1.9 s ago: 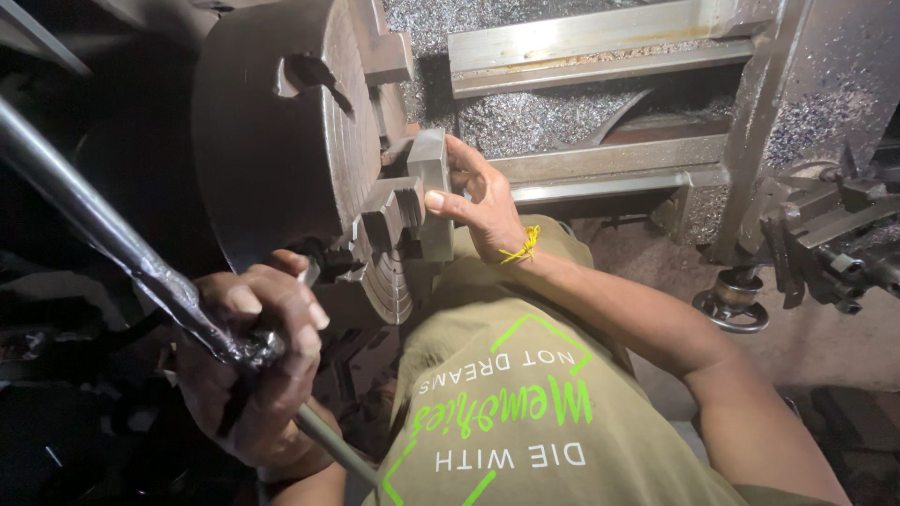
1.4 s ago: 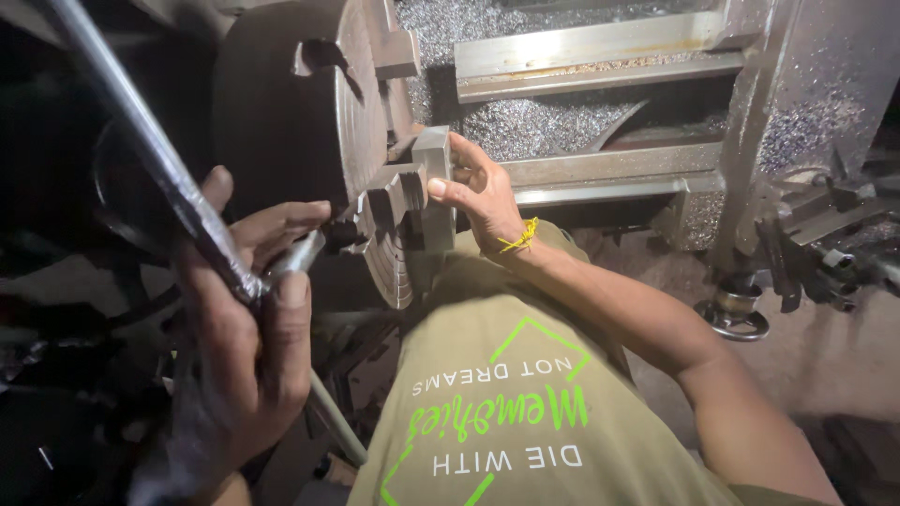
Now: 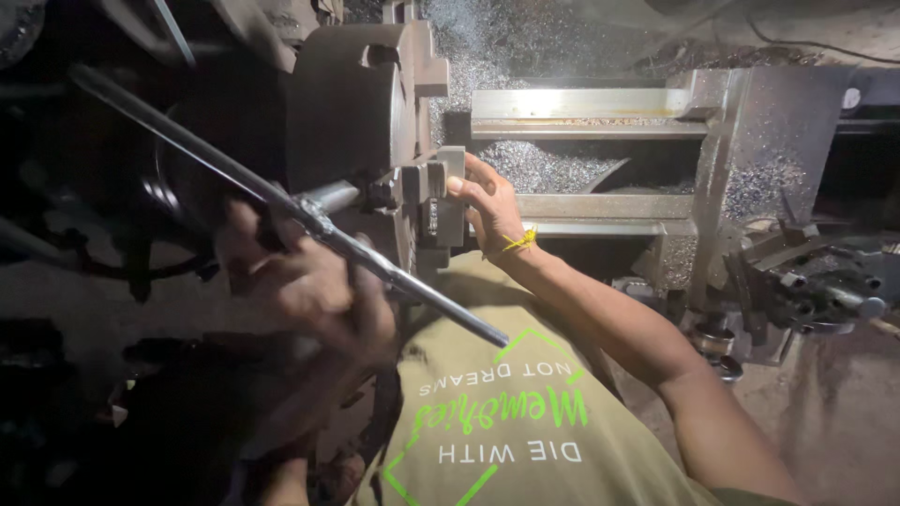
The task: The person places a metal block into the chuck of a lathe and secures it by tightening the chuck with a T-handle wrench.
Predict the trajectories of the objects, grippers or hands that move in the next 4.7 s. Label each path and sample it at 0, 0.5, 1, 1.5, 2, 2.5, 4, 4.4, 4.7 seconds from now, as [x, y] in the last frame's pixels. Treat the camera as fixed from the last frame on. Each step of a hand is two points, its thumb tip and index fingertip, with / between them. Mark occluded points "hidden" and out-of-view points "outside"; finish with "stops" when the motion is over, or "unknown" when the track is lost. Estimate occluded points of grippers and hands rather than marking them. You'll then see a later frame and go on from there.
steel T-handle chuck wrench: [309, 218] [319, 202] [328, 200] [336, 211] [349, 220] [357, 217] [299, 208] [256, 389] [356, 358]
left hand: [375, 241]/[333, 238] [486, 308]/[429, 229] [445, 343]/[413, 285] [453, 352]/[421, 288] [460, 370]/[433, 298] [445, 364]/[422, 304] [289, 239]/[302, 168] [219, 356]/[262, 352] [333, 331]/[339, 346]
right hand: [456, 184]/[452, 153] [454, 171]/[448, 145] [460, 168]/[451, 143] [467, 177]/[457, 152] [474, 181]/[461, 157] [477, 179]/[462, 155] [589, 167]/[579, 111] [633, 211]/[608, 179] [587, 218]/[563, 192]

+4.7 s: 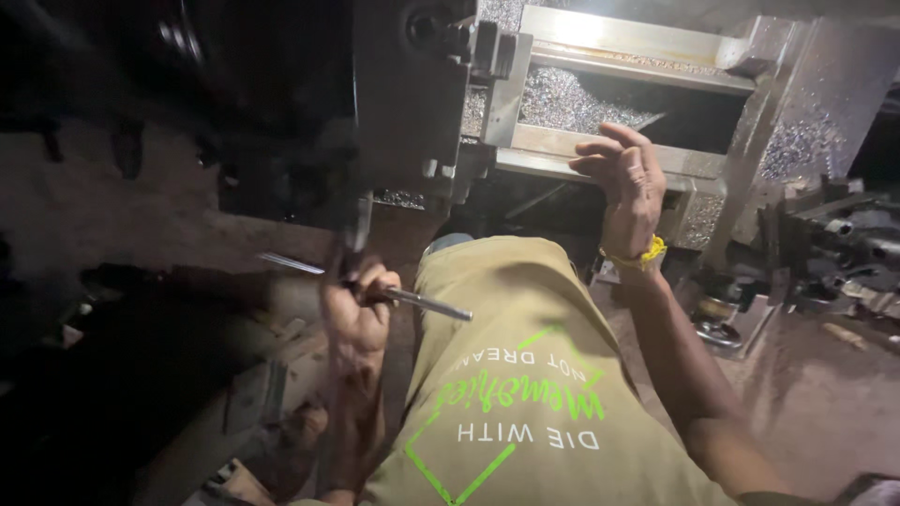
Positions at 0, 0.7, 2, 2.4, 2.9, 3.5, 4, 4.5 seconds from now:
steel T-handle chuck wrench: [359, 281] [413, 245] [391, 234] [406, 225] [411, 231] [404, 234] [404, 242] [402, 234]
left hand: [337, 250]/[342, 266] [405, 212]/[411, 236] [380, 197]/[389, 188] [401, 196]/[395, 180] [412, 224]/[427, 199] [366, 229]/[387, 216] [411, 259]/[413, 251] [438, 253]/[412, 241]
right hand: [635, 148]/[608, 124] [636, 158]/[611, 137] [473, 237]/[447, 209] [329, 304]/[318, 266] [457, 264]/[457, 235] [442, 243]/[440, 229] [465, 230]/[457, 207] [460, 260]/[459, 238]

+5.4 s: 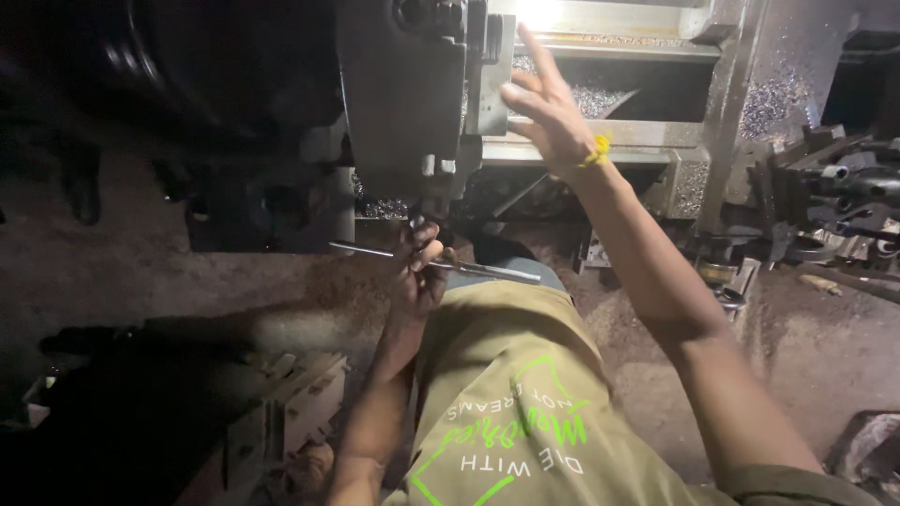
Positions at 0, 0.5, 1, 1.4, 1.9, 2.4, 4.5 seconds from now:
steel T-handle chuck wrench: [425, 259] [426, 260] [426, 261] [426, 260] [426, 261] [418, 259] [244, 10]
left hand: [410, 234]/[412, 220] [403, 228]/[396, 216] [402, 224]/[395, 217] [399, 225]/[393, 216] [398, 223]/[404, 222] [434, 239]/[436, 244] outside
right hand: [509, 93]/[530, 28] [498, 60]/[491, 10] [498, 58]/[485, 5] [495, 64]/outside [496, 61]/[493, 5] [498, 63]/[490, 10] [497, 45]/outside

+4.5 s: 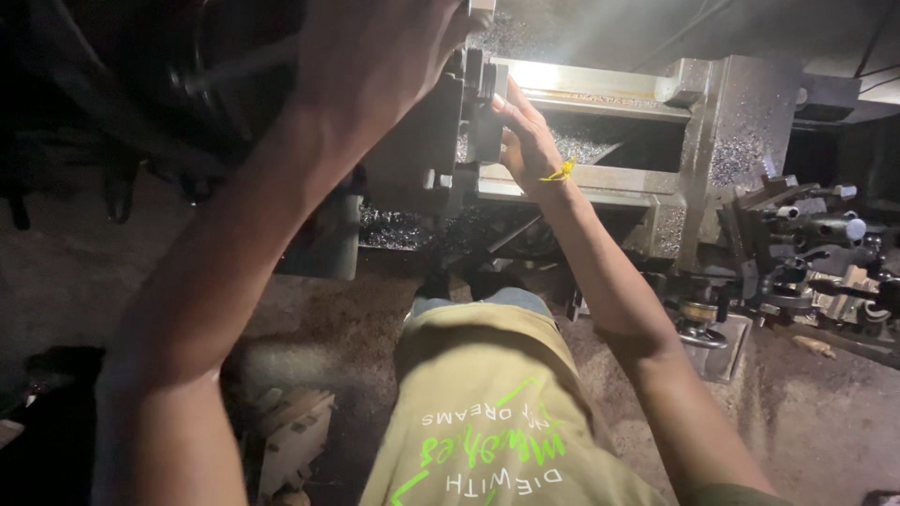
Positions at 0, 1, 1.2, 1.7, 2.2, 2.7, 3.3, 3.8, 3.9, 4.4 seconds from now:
steel T-handle chuck wrench: [288, 51] [335, 35] [340, 30] [411, 16] [399, 20] [405, 228] [420, 272] [542, 284] [582, 282] [602, 269]
large round lathe chuck: [415, 126] [415, 126] [415, 126] [415, 126] [411, 117] [396, 82] [398, 93] [398, 93] [395, 91] [381, 105]
left hand: [472, 27]/outside [430, 21]/outside [433, 30]/outside unknown

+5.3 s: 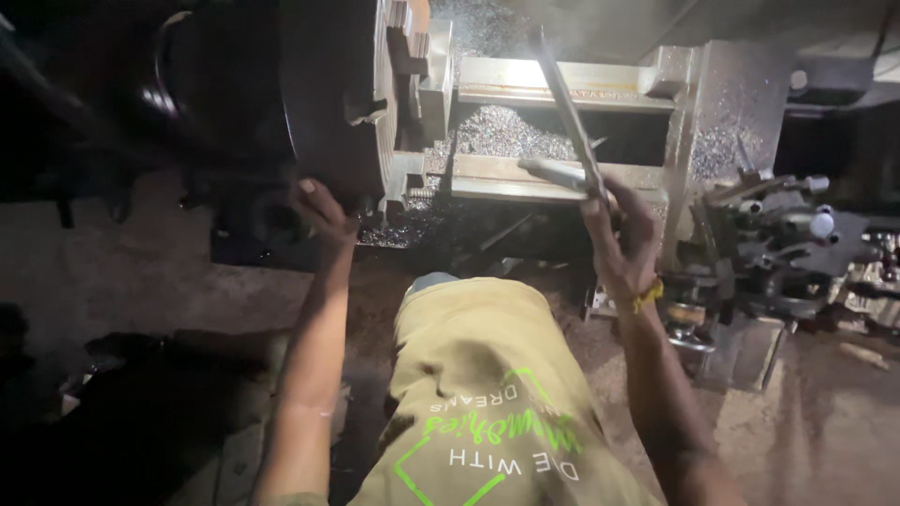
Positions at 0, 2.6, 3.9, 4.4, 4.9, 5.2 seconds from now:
steel T-handle chuck wrench: [593, 183] outside [653, 208] [611, 163] [623, 173] [604, 189]
large round lathe chuck: [337, 98] [345, 77] [365, 99] [367, 92] [379, 93] [384, 121]
left hand: [344, 173]/[301, 159] outside [350, 196]/[318, 176] [330, 149]/[319, 105] [333, 122]/[340, 127] [356, 204]/[367, 197]
right hand: [591, 196]/[593, 171] [360, 87]/[359, 71] [645, 219]/[626, 212] [600, 168]/[593, 162] [619, 163]/[599, 176] [603, 180]/[581, 191]

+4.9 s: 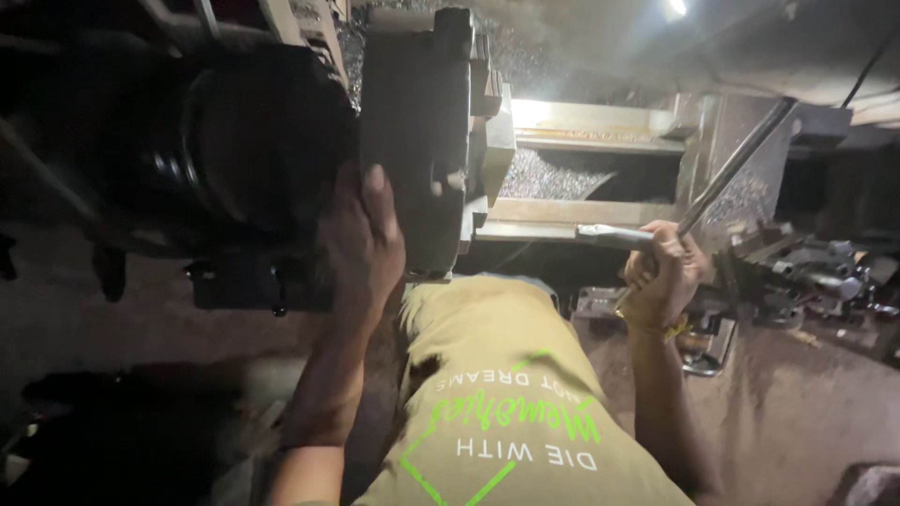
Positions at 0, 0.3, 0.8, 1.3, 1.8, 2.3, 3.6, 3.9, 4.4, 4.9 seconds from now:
steel T-handle chuck wrench: [672, 236] [647, 246] [613, 234] [619, 230] [625, 238] [612, 237] [572, 233] [580, 238] [569, 237] [568, 238]
large round lathe chuck: [415, 148] [407, 165] [404, 175] [412, 169] [406, 168] [402, 175] [397, 183] [370, 183] [384, 193] [384, 193]
left hand: [377, 187]/[378, 187] [392, 261]/[396, 248] [385, 256]/[400, 247] [378, 280]/[391, 264] [364, 224]/[368, 234] [392, 256]/[386, 238] [406, 268]/[400, 251] [392, 298]/[387, 279] [399, 276]/[393, 258] [400, 276]/[392, 256]
right hand: [669, 228]/[645, 235] [647, 238]/[621, 245] [607, 228]/[590, 238] [613, 227]/[598, 233] [620, 231]/[605, 238] [606, 229]/[592, 235] [567, 223]/[559, 229] [575, 227]/[565, 232] [567, 230]/[557, 235] [569, 229]/[557, 234]

